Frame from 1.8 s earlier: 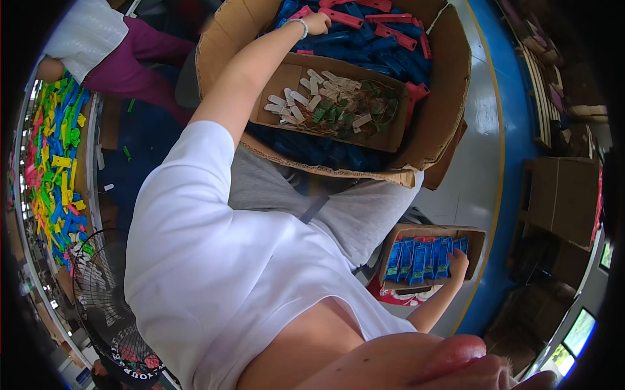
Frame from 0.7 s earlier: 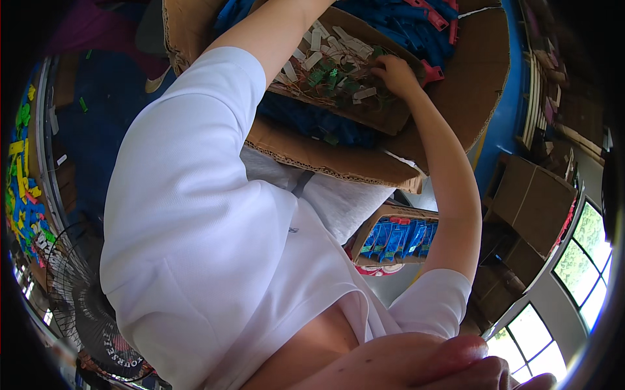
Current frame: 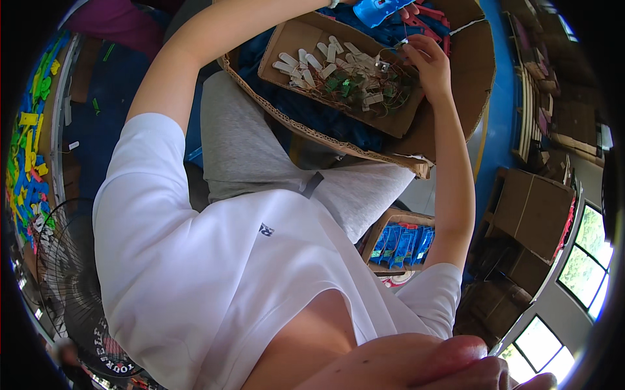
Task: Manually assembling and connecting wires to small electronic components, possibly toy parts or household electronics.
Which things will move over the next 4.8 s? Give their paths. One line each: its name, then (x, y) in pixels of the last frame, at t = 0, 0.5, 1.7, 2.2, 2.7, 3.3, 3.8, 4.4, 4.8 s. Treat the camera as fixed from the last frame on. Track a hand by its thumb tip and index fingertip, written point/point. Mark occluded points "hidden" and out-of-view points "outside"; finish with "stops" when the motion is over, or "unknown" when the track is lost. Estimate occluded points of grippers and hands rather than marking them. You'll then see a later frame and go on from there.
blue plastic shell: (379, 8) (379, 11) (389, 5) (394, 10) (387, 6) (390, 7) (387, 10) (384, 9) (379, 10)
green circuit board with wires and white piece: (400, 47) (408, 32) (382, 12) (387, 15) (382, 11) (387, 15) (386, 15) (381, 21) (382, 24)
left hand: outside outside outside outside outside outside outside outside (387, 4)/outside
right hand: (402, 46)/(406, 38) (417, 24)/(415, 18) (400, 12)/(404, 7) (404, 16)/(410, 11) (410, 20)/(402, 15) (404, 25)/(396, 18) (399, 26)/(392, 16) (376, 27)/(391, 13) (370, 33)/(384, 17)

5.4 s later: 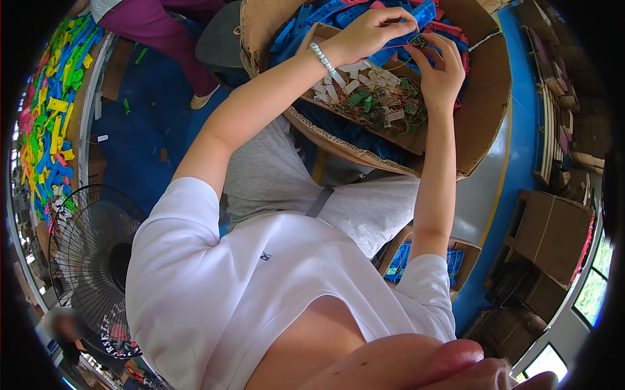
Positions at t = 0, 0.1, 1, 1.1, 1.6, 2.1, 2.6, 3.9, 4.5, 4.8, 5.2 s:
blue plastic shell: (404, 29) (403, 26) (398, 32) (393, 31) (402, 29) (407, 24) (416, 28) (418, 29) (387, 5) (372, 11) (397, 30)
green circuit board with wires and white piece: (417, 42) (416, 41) (412, 38) (409, 38) (397, 34) (399, 35) (407, 41) (409, 40) (387, 1) (374, 20) (391, 43)
left hand: (411, 28)/(414, 30) (413, 39)/(419, 35) (402, 22)/(403, 26) (395, 13)/(401, 15) (395, 18)/(407, 10) (396, 23)/(413, 10) (403, 33)/(418, 24) (405, 31)/(422, 19) outside (373, 0)/outside (398, 15)/(404, 22)
right hand: (410, 45)/(423, 32) (408, 44)/(421, 31) (428, 42)/(426, 38) (425, 41)/(421, 37) (410, 33)/(412, 33) (412, 34)/(418, 27) (420, 39)/(421, 32) (424, 41)/(426, 32) (401, 50)/(395, 40) (419, 46)/(422, 35) (444, 48)/(447, 40)

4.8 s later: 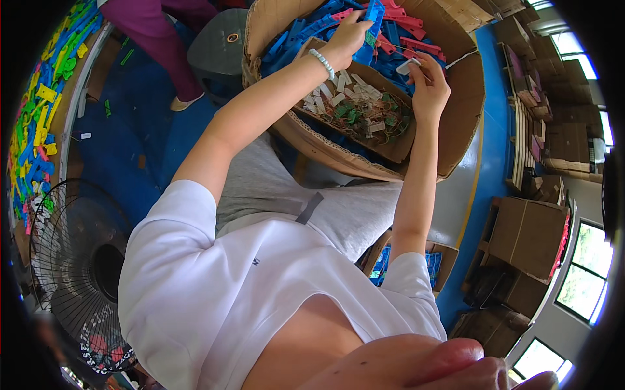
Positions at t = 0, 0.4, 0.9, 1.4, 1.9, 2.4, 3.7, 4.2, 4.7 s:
blue plastic shell: (370, 31) (391, 50) (404, 73) (401, 72) (431, 102) (443, 111) (438, 287) (437, 247) (437, 281)
green circuit board with wires and white piece: (371, 40) (385, 61) (391, 81) (389, 79) (403, 110) (414, 126) hidden hidden hidden
left hand: (373, 22)/(375, 15) (395, 37)/(397, 44) (407, 62)/(414, 72) (408, 63)/(411, 74) (434, 75)/(437, 118) (424, 109)/(420, 88) (413, 287)/(464, 273) (430, 257)/(448, 228) (376, 260)/(400, 246)
right hand: (409, 66)/(413, 56) (431, 68)/(435, 61) (446, 65)/(448, 62) (431, 59)/(435, 50) (481, 74)/(484, 69) (448, 114)/(437, 90) (434, 287)/(454, 277) (432, 253)/(446, 244) (435, 279)/(445, 283)

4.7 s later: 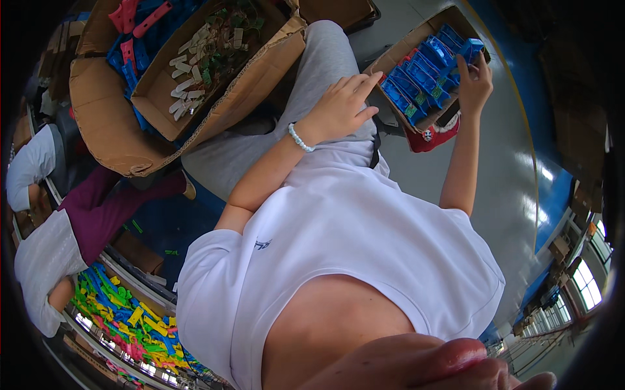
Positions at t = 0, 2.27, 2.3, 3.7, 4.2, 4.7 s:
blue plastic shell: hidden hidden hidden (110, 113) (107, 54) (111, 53)
green circuit board with wires and white piece: hidden (219, 62) (221, 61) (141, 36) (120, 53) (121, 54)
left hand: (376, 112)/(378, 75) (103, 73)/(106, 70) (100, 76)/(104, 74) (93, 116)/(93, 105) (92, 68)/(98, 46) (105, 62)/(101, 50)
right hand: (461, 57)/(475, 50) (214, 55)/(207, 53) (218, 65)/(208, 63) (141, 34)/(134, 35) (118, 44)/(117, 40) (120, 44)/(124, 34)

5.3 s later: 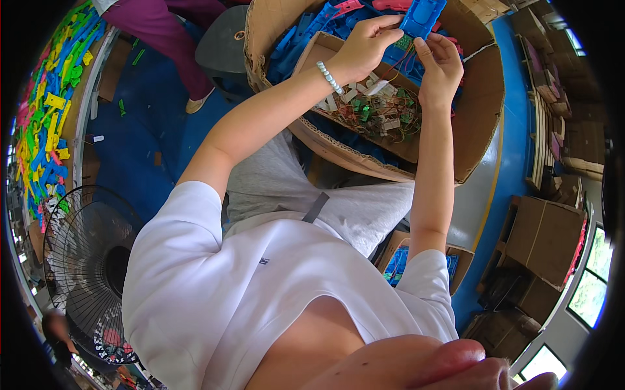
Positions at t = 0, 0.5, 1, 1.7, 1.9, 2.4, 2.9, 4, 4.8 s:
blue plastic shell: (412, 31) (393, 20) (385, 16) (381, 25) (399, 50) (416, 71) (412, 63) (437, 75) (457, 164)
green circuit board with wires and white piece: (403, 42) (391, 21) (385, 18) (382, 36) (393, 60) (402, 78) (400, 70) (421, 95) (440, 173)
left hand: (402, 32)/(412, 22) (385, 13)/(392, 3) (380, 5)/outside (384, 18)/(389, 14) (402, 39)/(407, 46) (418, 59)/(426, 72) (413, 45)/(425, 59) (433, 66)/(440, 42) (461, 151)/(471, 138)
right hand: (416, 39)/(427, 36) (405, 59)/(396, 49) (369, 83)/(365, 73) (408, 62)/(415, 45) (436, 51)/(447, 42) (460, 55)/(463, 50) (452, 51)/(456, 41) (464, 80)/(464, 62) (442, 187)/(453, 176)

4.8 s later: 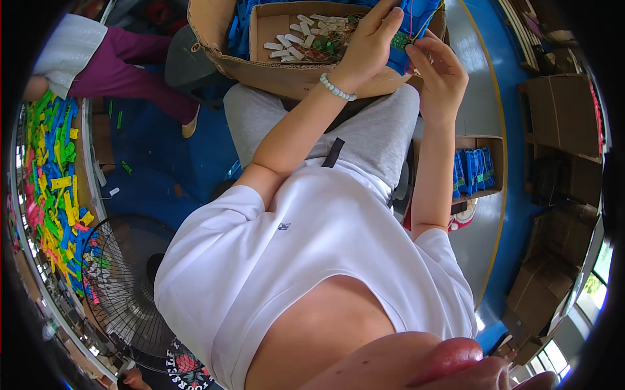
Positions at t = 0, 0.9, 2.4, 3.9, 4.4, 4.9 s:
blue plastic shell: (408, 25) (478, 167) hidden hidden hidden hidden
left hand: (400, 10)/(408, 2) (430, 154)/(438, 146) outside outside outside outside
right hand: (409, 50)/(414, 37) (470, 185)/(481, 183) outside outside outside outside

